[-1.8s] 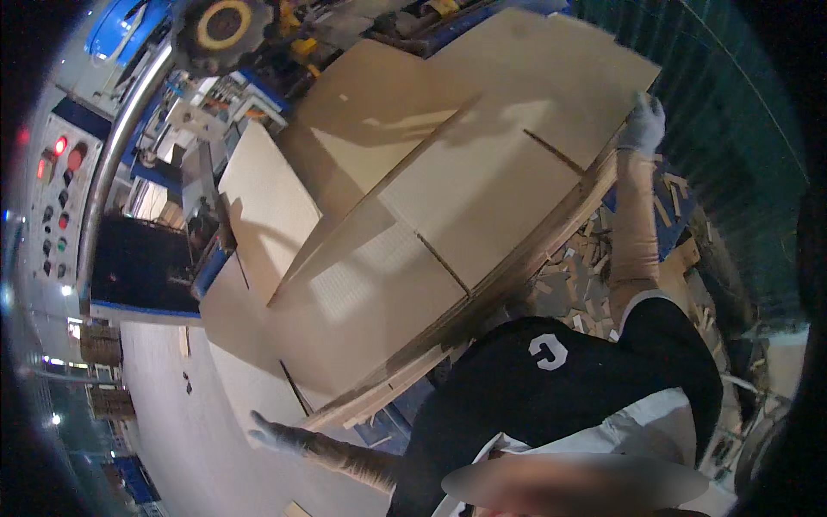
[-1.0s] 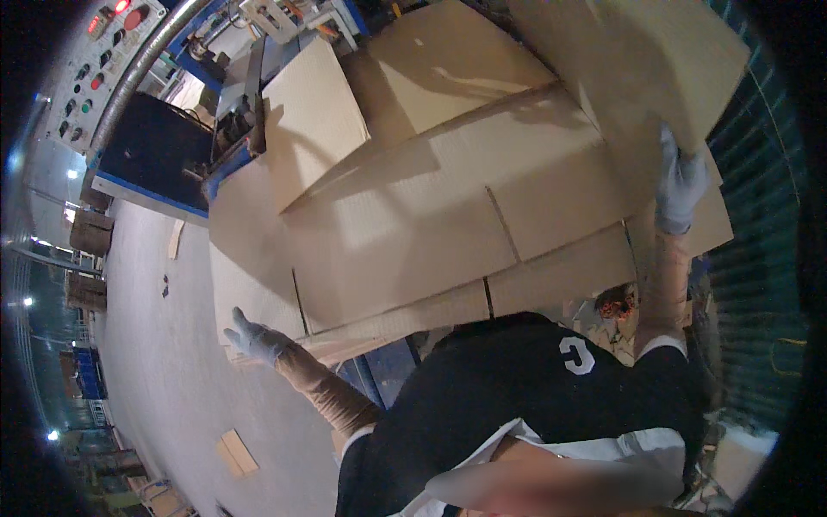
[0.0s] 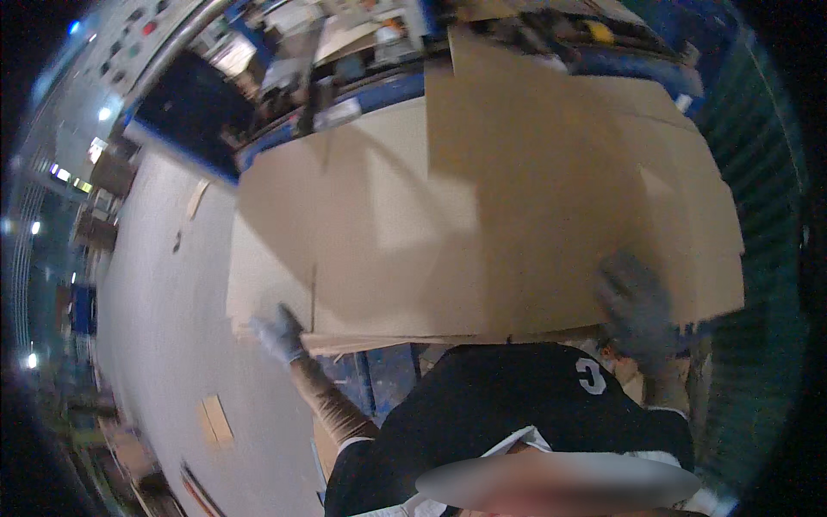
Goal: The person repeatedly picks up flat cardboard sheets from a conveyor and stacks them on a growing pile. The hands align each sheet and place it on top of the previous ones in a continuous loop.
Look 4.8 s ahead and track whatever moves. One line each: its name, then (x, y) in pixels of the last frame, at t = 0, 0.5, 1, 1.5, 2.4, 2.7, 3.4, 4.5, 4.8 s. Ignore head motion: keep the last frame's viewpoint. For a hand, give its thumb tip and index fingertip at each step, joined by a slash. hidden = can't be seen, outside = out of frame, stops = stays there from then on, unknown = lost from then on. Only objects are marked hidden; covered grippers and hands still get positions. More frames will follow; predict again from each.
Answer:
brown cardboard sheet: (472, 213) (440, 229) (475, 208) (454, 126) hidden hidden hidden hidden hidden
brown cardboard sheet: (531, 320) (531, 320) (531, 320) (531, 320) (494, 190) (499, 211) (455, 163) hidden hidden
brown cardboard sheet: hidden hidden hidden hidden hidden hidden (476, 279) (466, 181) (475, 163)
left hand: (280, 302)/(252, 316) (215, 315)/(210, 312) (381, 307)/(395, 276) (367, 212)/(368, 181) (246, 300)/(235, 312) (237, 310)/(235, 301) (363, 274)/(371, 242) (233, 317)/(226, 330) (207, 296)/(204, 284)
right hand: (606, 317)/(608, 289) (568, 343)/(561, 292) (573, 342)/(564, 283) (586, 191)/(585, 145) (750, 213)/(747, 196) (682, 249)/(698, 225) (567, 247)/(565, 199) (704, 194)/(725, 203) (725, 171)/(734, 170)

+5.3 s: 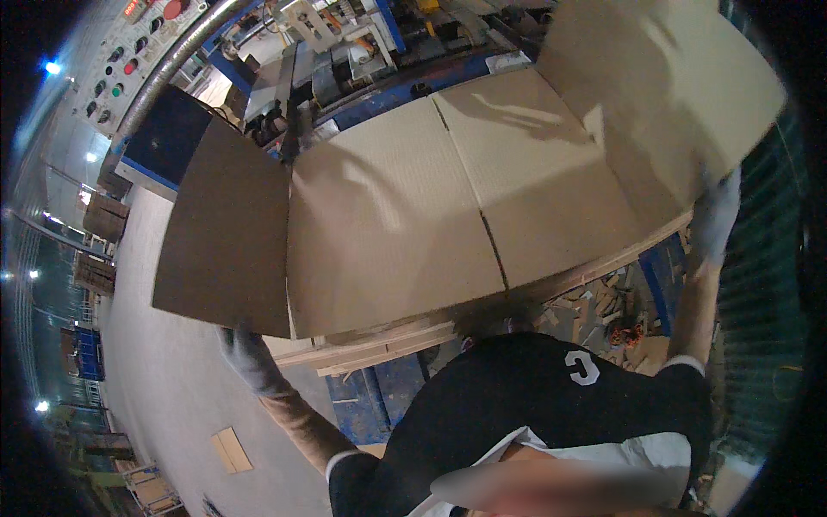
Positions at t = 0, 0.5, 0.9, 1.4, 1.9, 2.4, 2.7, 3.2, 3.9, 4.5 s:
brown cardboard sheet: (465, 194) (453, 206) (434, 154) (418, 112) (418, 112) (355, 91) (272, 91) hidden hidden hidden
brown cardboard sheet: hidden (466, 218) (466, 218) (466, 218) (466, 218) (420, 203) (452, 186) (464, 166) (471, 203) (418, 92)
left hand: (242, 322)/(233, 305) (377, 327)/(388, 296) (382, 263)/(386, 228) (306, 255)/(263, 255) (273, 340)/(261, 349) (286, 359)/(271, 349) (261, 335)/(266, 315) (201, 322)/(201, 306) (391, 317)/(402, 286) (342, 159)/(322, 135)
right hand: (702, 162)/(715, 144) (567, 279)/(546, 266) (551, 209)/(538, 161) (589, 136)/(602, 108) (628, 140)/(644, 118) (449, 98)/(457, 66) (654, 149)/(666, 139) (709, 134)/(706, 132) (570, 293)/(553, 270) (496, 125)/(499, 93)

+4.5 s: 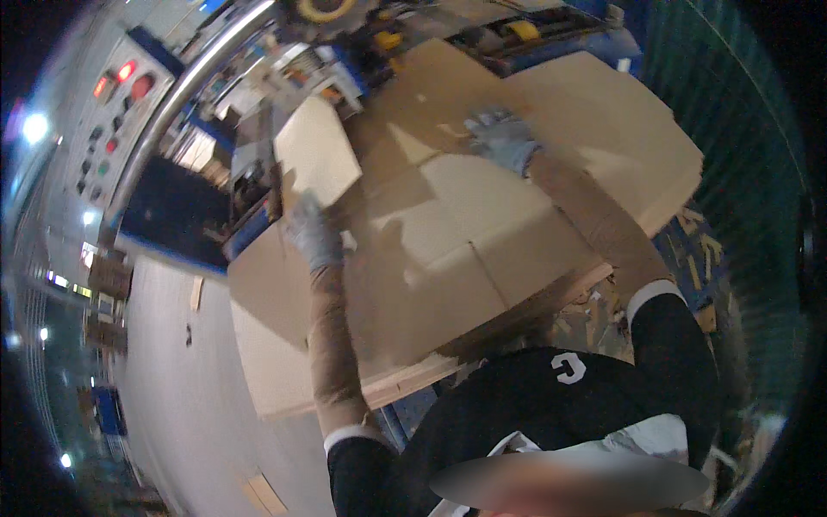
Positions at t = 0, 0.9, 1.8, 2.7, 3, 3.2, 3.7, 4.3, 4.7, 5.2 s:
brown cardboard sheet: (452, 233) (440, 221) (436, 223) (383, 75) hidden hidden hidden hidden hidden hidden
brown cardboard sheet: hidden hidden (267, 323) (267, 323) (448, 220) (436, 225) (422, 237) (451, 242) (403, 182) (394, 107)
left hand: (329, 212)/(305, 190) (233, 403)/(231, 390) (375, 351)/(375, 317) (264, 376)/(257, 402) (247, 385)/(242, 396) (228, 402)/(228, 397) (214, 365)/(215, 354) (388, 360)/(396, 329) (355, 293)/(342, 258) (301, 252)/(267, 242)
right hand: (472, 154)/(470, 120) (679, 139)/(682, 132) (553, 281)/(536, 251) (643, 174)/(668, 175) (645, 170)/(672, 169) (668, 145)/(675, 124) (687, 114)/(685, 101) (577, 292)/(557, 279) (518, 224)/(503, 180) (503, 150)/(502, 130)

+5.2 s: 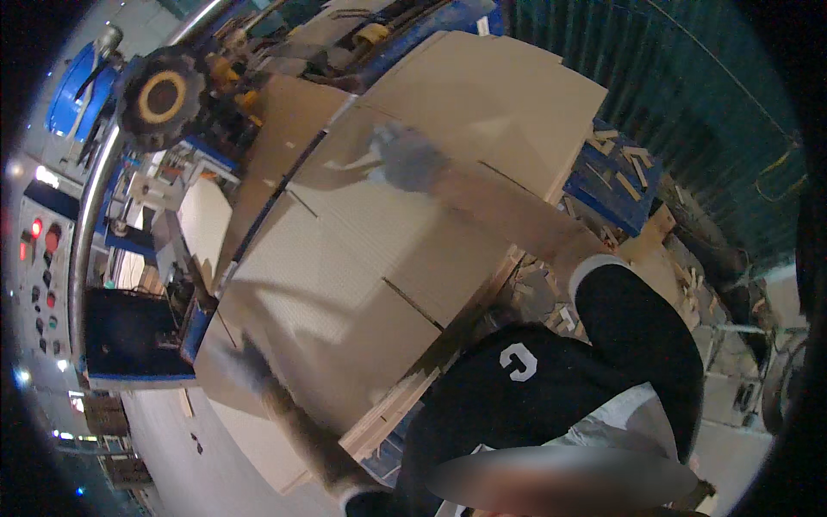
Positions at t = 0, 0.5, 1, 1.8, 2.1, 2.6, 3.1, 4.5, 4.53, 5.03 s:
brown cardboard sheet: (368, 239) (353, 248) (349, 279) (323, 250) (293, 200) (244, 155) hidden hidden hidden hidden
brown cardboard sheet: hidden hidden hidden (402, 329) (402, 329) (402, 329) (338, 253) (269, 204) (268, 201) (181, 213)
brown cardboard sheet: hidden hidden hidden hidden hidden hidden (363, 265) (363, 265) (363, 265) (358, 249)
left hand: (243, 333)/(211, 336) (268, 464)/(276, 478) (261, 467)/(254, 462) (315, 389)/(290, 362) (257, 315)/(238, 298) (269, 457)/(277, 473) (261, 488)/(260, 487) (268, 280)/(234, 267) (269, 283)/(234, 272) (286, 450)/(290, 472)
right hand: (380, 163)/(372, 144) (559, 78)/(569, 67) (544, 117)/(553, 90) (439, 259)/(407, 218) (360, 209)/(342, 170) (541, 118)/(547, 103) (545, 37)/(549, 32) (365, 178)/(348, 153) (368, 175)/(350, 151) (559, 121)/(549, 101)

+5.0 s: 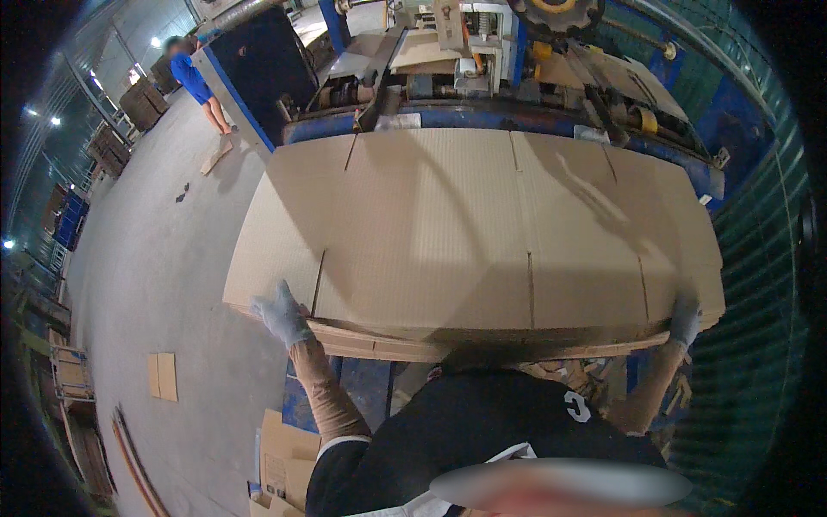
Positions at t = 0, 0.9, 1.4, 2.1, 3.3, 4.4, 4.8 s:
brown cardboard sheet: (504, 226) (517, 242) (504, 222) (497, 129) hidden hidden hidden
brown cardboard sheet: hidden (305, 222) (305, 222) (305, 222) (536, 236) (503, 127) (517, 80)
left hand: (278, 280)/(253, 296) (316, 301)/(308, 272) (395, 300)/(421, 268) (403, 201)/(373, 170) (232, 255)/(230, 237) (409, 159)/(401, 130) (253, 265)/(231, 279)
right hand: (679, 309)/(688, 291) (636, 337)/(646, 310) (569, 323)/(569, 291) (595, 207)/(600, 185) (726, 294)/(733, 282) (563, 187)/(572, 167) (681, 297)/(693, 297)

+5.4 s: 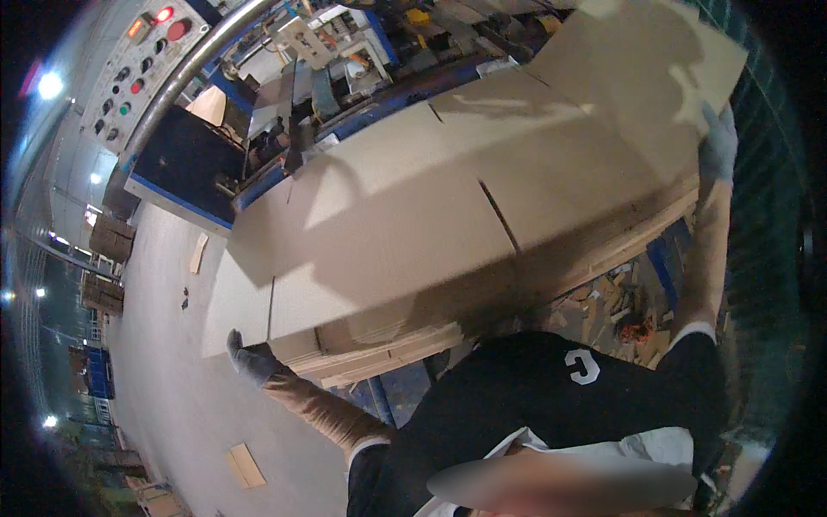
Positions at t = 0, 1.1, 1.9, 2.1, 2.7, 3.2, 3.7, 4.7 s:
brown cardboard sheet: (459, 174) (423, 111) hidden hidden hidden hidden hidden hidden
brown cardboard sheet: (478, 287) (478, 287) (478, 287) (481, 189) (473, 187) (459, 203) (422, 142) hidden
brown cardboard sheet: hidden hidden hidden hidden hidden (275, 276) (275, 276) (469, 184)
left hand: (234, 337)/(232, 328) (339, 197)/(331, 170) (248, 337)/(247, 346) (258, 344)/(258, 361) (236, 354)/(242, 342) (387, 322)/(398, 286) (357, 233)/(351, 197) (226, 342)/(214, 354)
right hand: (707, 104)/(709, 91) (497, 149)/(488, 119) (668, 195)/(686, 181) (677, 178)/(691, 166) (702, 110)/(698, 94) (571, 272)/(553, 256) (512, 187)/(502, 153) (670, 155)/(680, 150)

